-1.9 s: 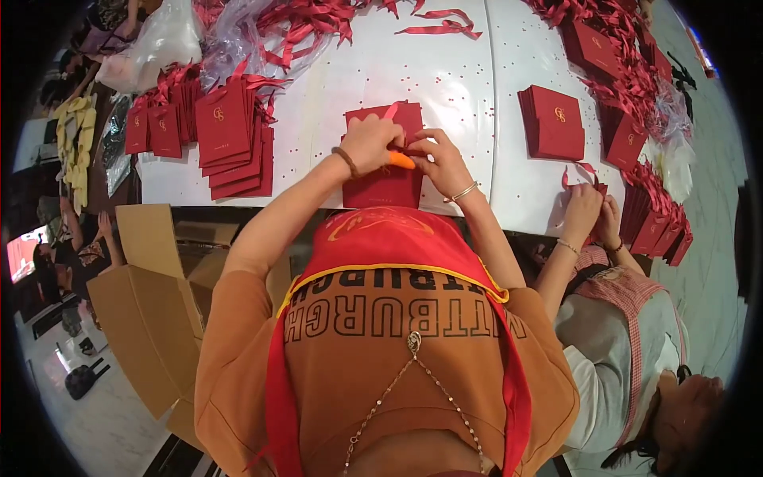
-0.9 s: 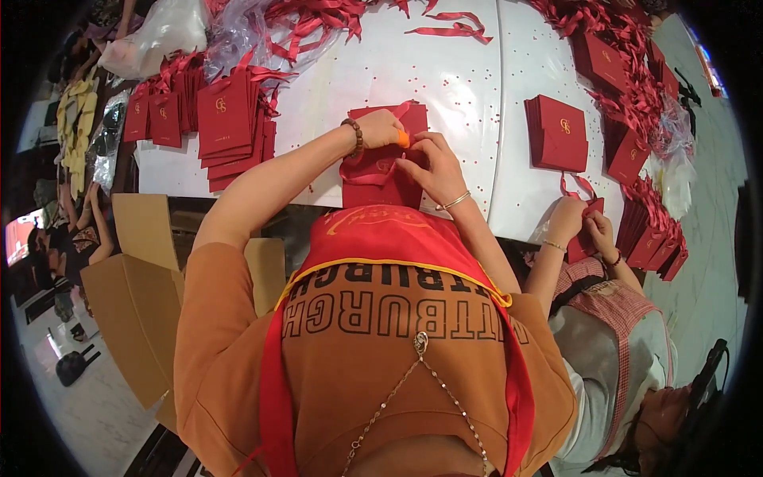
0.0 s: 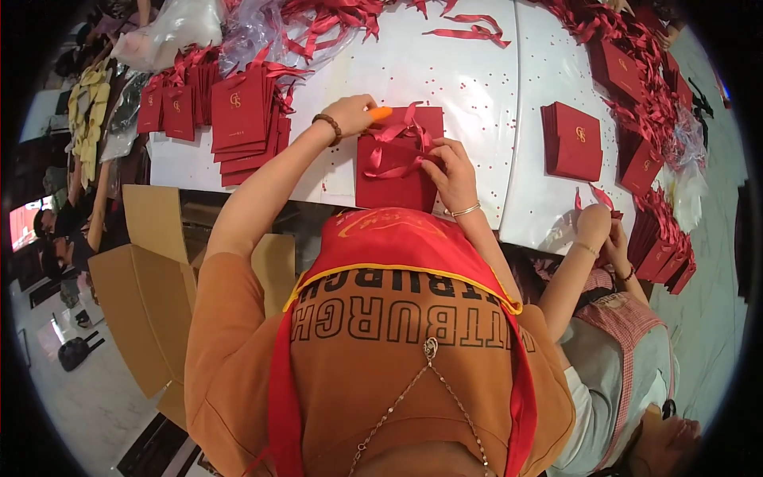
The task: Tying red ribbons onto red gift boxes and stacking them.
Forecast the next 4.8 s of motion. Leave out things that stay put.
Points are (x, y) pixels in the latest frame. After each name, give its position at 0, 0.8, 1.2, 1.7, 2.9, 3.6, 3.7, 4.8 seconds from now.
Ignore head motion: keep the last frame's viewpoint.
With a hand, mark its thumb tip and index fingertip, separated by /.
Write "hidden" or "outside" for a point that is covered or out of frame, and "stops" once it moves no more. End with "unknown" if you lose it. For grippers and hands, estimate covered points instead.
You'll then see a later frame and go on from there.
red paper gift bag with gold logo: (395, 172) (392, 172) (394, 158) (257, 101) (238, 102) stops
red paper gift bag with gold logo: (402, 120) (402, 120) (402, 120) (402, 120) (398, 168) (410, 168) stops
red satin ribbon: (391, 165) (406, 125) (406, 121) (252, 64) (233, 75) stops
red satin ribbon: hidden hidden hidden hidden hidden (372, 71) (371, 74) (370, 92)
left hand: (381, 114)/(371, 117) (408, 87)/(405, 97) (388, 122)/(384, 106) (230, 79)/(217, 67) (333, 79)/(335, 72) (372, 107)/(385, 97) (367, 105)/(379, 93) (342, 106)/(338, 100)
right hand: (424, 163)/(432, 155) (415, 173)/(423, 136) (421, 154)/(429, 134) (425, 129)/(435, 109) (406, 154)/(410, 131) (416, 150)/(419, 137) (418, 148)/(421, 136) (409, 144)/(414, 133)

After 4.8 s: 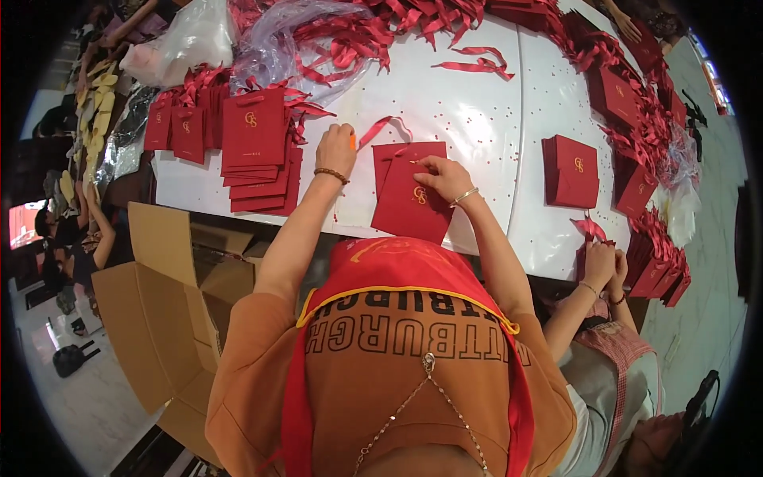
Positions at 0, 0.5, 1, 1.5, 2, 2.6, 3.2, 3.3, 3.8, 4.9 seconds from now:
red paper gift bag with gold logo: (415, 200) (430, 203) (429, 209) (432, 211) (427, 212) (416, 227) (412, 219) (412, 218) (411, 215) (436, 215)
red satin ribbon: (381, 124) (345, 164) (351, 156) (355, 153) (356, 157) (359, 180) (361, 162) (366, 163) (357, 154) (380, 182)
left hand: (354, 136)/(351, 130) (354, 114)/(362, 108) (401, 174)/(403, 169) (408, 176)/(409, 173) (406, 175)/(409, 162) (400, 176)/(393, 177) (364, 140)/(359, 139) (353, 166)/(345, 163) (281, 134)/(309, 118) (438, 186)/(436, 180)
right hand: (418, 176)/(423, 165) (428, 176)/(431, 166) (418, 183)/(422, 168) (421, 181)/(422, 168) (417, 182)/(413, 169) (413, 193)/(415, 182) (416, 180)/(421, 172) (416, 180)/(421, 170) (415, 179)/(421, 169) (445, 194)/(452, 184)

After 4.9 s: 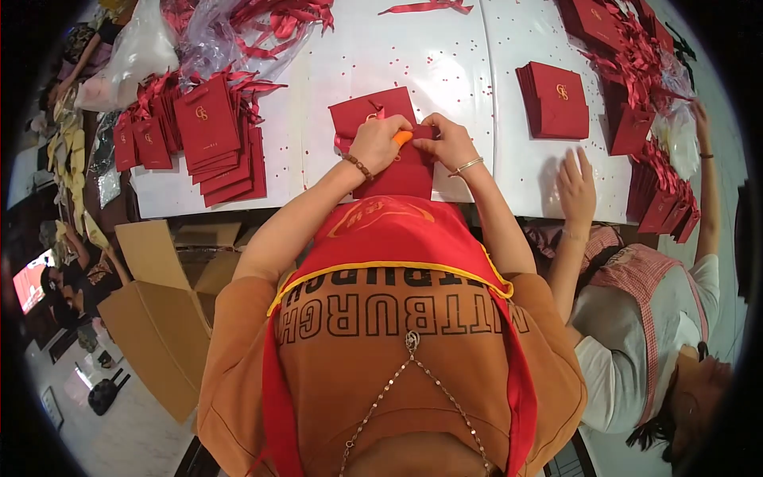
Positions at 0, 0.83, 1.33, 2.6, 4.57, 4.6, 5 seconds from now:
red paper gift bag with gold logo: (397, 167) (395, 169) (393, 170) (382, 164) (393, 155) stops
red satin ribbon: (345, 143) (343, 152) (348, 153) (387, 92) (397, 84) (396, 84) (391, 87)
left hand: (407, 135)/(404, 129) (401, 138)/(404, 129) (405, 137)/(400, 121) (372, 59)/(377, 64) (349, 130)/(350, 125) (354, 130)/(354, 125) (364, 130)/(365, 125)
right hand: (418, 143)/(425, 131) (416, 138)/(414, 127) (416, 141)/(411, 130) (415, 151)/(411, 135) (387, 125)/(385, 107) (386, 126)/(384, 109) (380, 135)/(380, 117)

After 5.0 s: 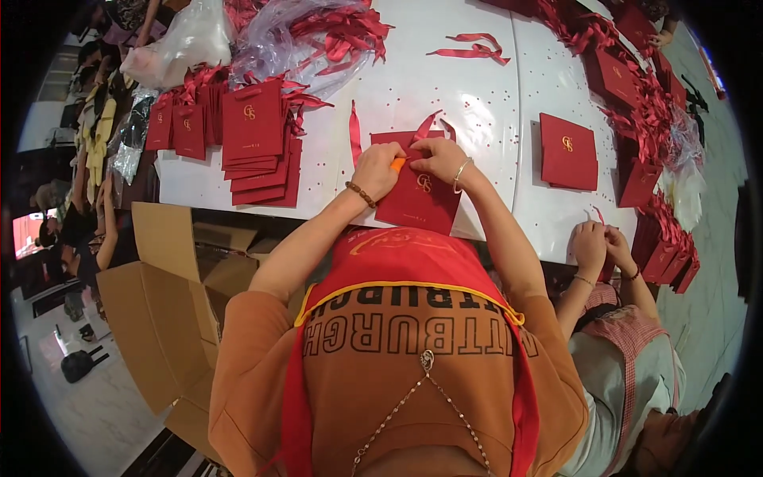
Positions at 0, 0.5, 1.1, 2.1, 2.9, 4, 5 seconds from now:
red satin ribbon: (429, 123) (425, 124) (416, 137) (422, 130) (416, 126) stops
red satin ribbon: (355, 141) (354, 138) (369, 183) (362, 174) (360, 180) (396, 178) (395, 198)
left hand: (400, 159)/(400, 155) (400, 159)/(399, 154) (392, 152)/(384, 154) (364, 111)/(353, 110) (351, 132)/(346, 132) (420, 160)/(415, 156) (425, 170)/(429, 159)
right hand: (413, 166)/(414, 149) (409, 164)/(406, 149) (401, 175)/(405, 159) (408, 166)/(414, 153) (408, 168)/(414, 150) (440, 177)/(446, 162) (440, 174)/(439, 160)

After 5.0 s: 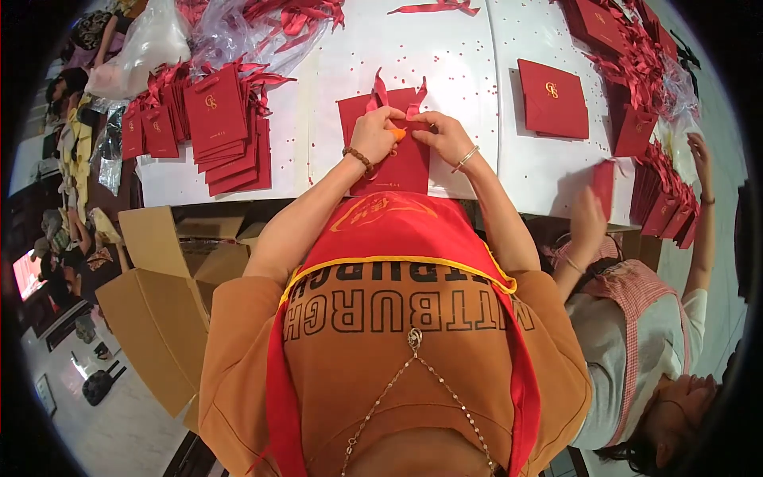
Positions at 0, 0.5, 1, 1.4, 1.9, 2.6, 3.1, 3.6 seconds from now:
red paper gift bag with gold logo: (391, 160) (391, 159) (392, 159) (390, 160) (371, 160) stops
red satin ribbon: (380, 91) (380, 89) (381, 89) (385, 91) (400, 111) (400, 110) (394, 110) (401, 110)
red satin ribbon: (372, 165) (371, 165) (372, 161) (379, 149) (358, 169) (365, 172) (369, 151) (371, 142)
left hand: (400, 132)/(403, 120) (399, 131)/(401, 119) (402, 133)/(405, 121) (407, 129)/(405, 124) (383, 127)/(373, 131) (389, 124)/(385, 130) (358, 80)/(356, 88) (367, 93)/(378, 90)
right hand: (416, 134)/(413, 119) (415, 133)/(409, 121) (417, 133)/(410, 124) (419, 138)/(419, 124) (399, 142)/(397, 128) (400, 141)/(397, 129) (404, 143)/(401, 130) (408, 143)/(404, 130)

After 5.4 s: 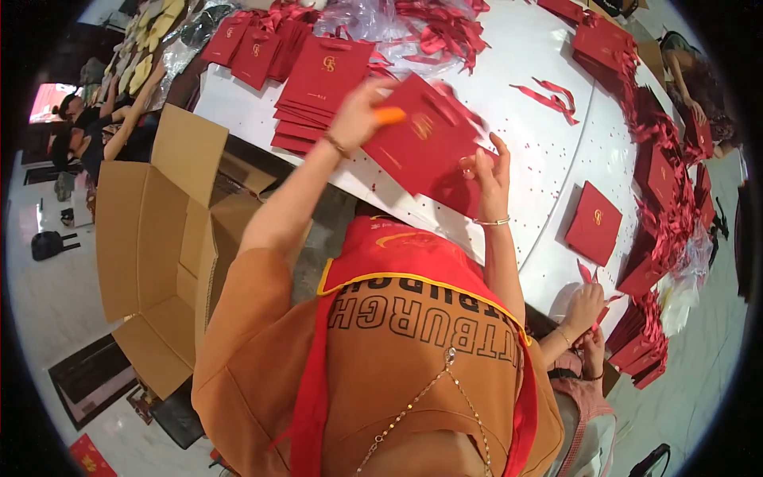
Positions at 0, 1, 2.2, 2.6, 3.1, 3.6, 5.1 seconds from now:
red paper gift bag with gold logo: (417, 134) (325, 64) stops
red paper gift bag with gold logo: (459, 182) (465, 164) (455, 192) (454, 200) (453, 203) (455, 207) (452, 201)
red satin ribbon: (440, 107) (333, 37) stops
red satin ribbon: hidden (390, 44) (384, 162) (383, 153) (381, 158) (383, 160) (423, 153)
left hand: (396, 111)/(390, 84) (431, 59)/(425, 57) (422, 104)/(423, 101) (446, 168)/(448, 168) (444, 170)/(445, 166) (449, 167)/(448, 163) (394, 165)/(417, 132)
right hand: (478, 153)/(485, 139) (485, 172)/(486, 163) (454, 178)/(470, 160) (453, 175)/(457, 164) stops

